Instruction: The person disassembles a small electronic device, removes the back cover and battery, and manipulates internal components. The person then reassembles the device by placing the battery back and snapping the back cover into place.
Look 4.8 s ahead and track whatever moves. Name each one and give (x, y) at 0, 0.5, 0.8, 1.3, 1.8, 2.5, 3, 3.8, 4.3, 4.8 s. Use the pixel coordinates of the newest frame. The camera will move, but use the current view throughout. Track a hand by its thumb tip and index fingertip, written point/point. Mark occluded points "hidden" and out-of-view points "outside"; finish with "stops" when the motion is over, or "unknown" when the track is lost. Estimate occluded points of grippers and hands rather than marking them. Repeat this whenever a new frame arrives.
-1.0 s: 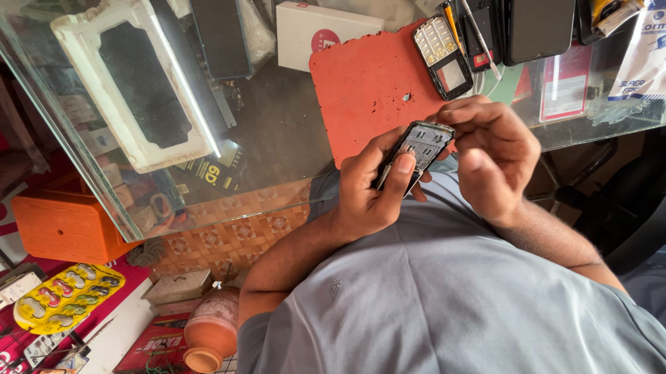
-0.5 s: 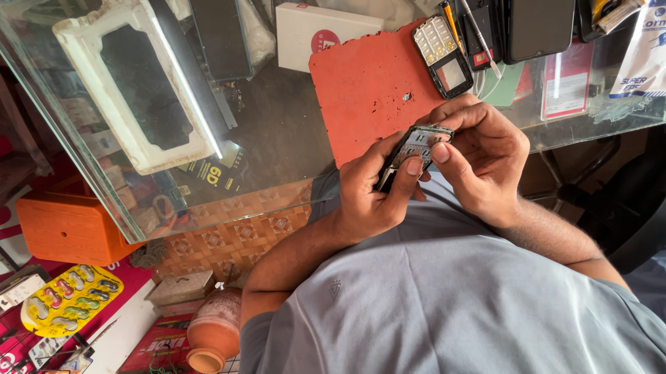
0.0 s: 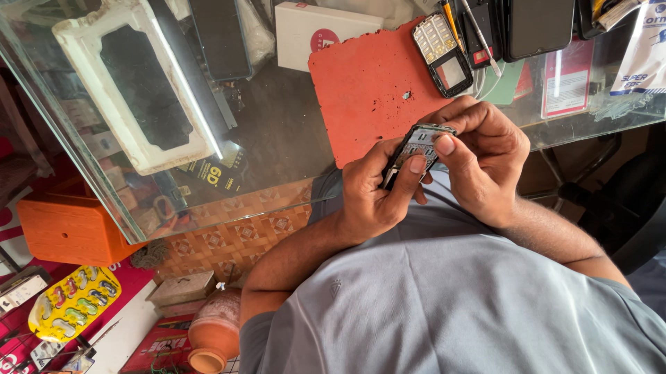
opened keypad phone body: (417, 154) (417, 153) (415, 153) (376, 116) (367, 118) (373, 124) (384, 135) (393, 138) (396, 138) (404, 138)
left hand: (419, 162)/(423, 155) (418, 159)/(425, 150) (417, 159)/(427, 150) (338, 124)/(358, 93) (376, 127)/(371, 88) (382, 134)/(378, 89) (376, 133)/(398, 116) (383, 133)/(405, 127) (394, 140)/(408, 125) (402, 147)/(414, 137)
right hand: (445, 137)/(447, 137) (446, 138)/(441, 135) (435, 125)/(433, 121) (409, 123)/(408, 121) (410, 106)/(413, 77) (388, 130)/(386, 91) (400, 126)/(407, 90) (413, 135)/(401, 108) (419, 119)/(402, 106) (408, 122)/(400, 115)

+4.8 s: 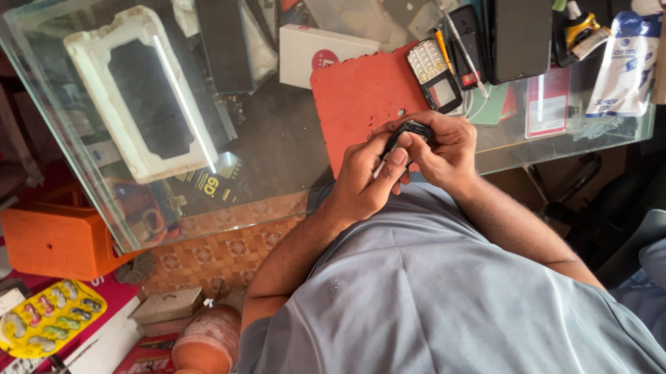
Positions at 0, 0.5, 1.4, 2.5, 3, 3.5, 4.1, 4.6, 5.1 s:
opened keypad phone body: (404, 145) (405, 151) (385, 133) (366, 130) (377, 137) (383, 135) (386, 134) (385, 138) (389, 139)
black phone front cover with keypad: (434, 76) (434, 76) (434, 76) (431, 75) (417, 120) (386, 131) (389, 130) (387, 136) (391, 137)
left hand: (403, 151)/(413, 145) (400, 140)/(415, 140) (349, 120)/(397, 108) (331, 117)/(378, 117) (338, 112)/(392, 117) (350, 120)/(397, 114) (349, 121)/(399, 110) (350, 122)/(399, 110) (367, 137)/(397, 108)
right hand: (407, 131)/(399, 125) (409, 138)/(406, 130) (390, 174)/(392, 136) (424, 111)/(459, 69) (442, 108)/(436, 101) (383, 183)/(393, 101) (386, 177)/(399, 100) (386, 180)/(392, 105) (385, 182)/(407, 115)

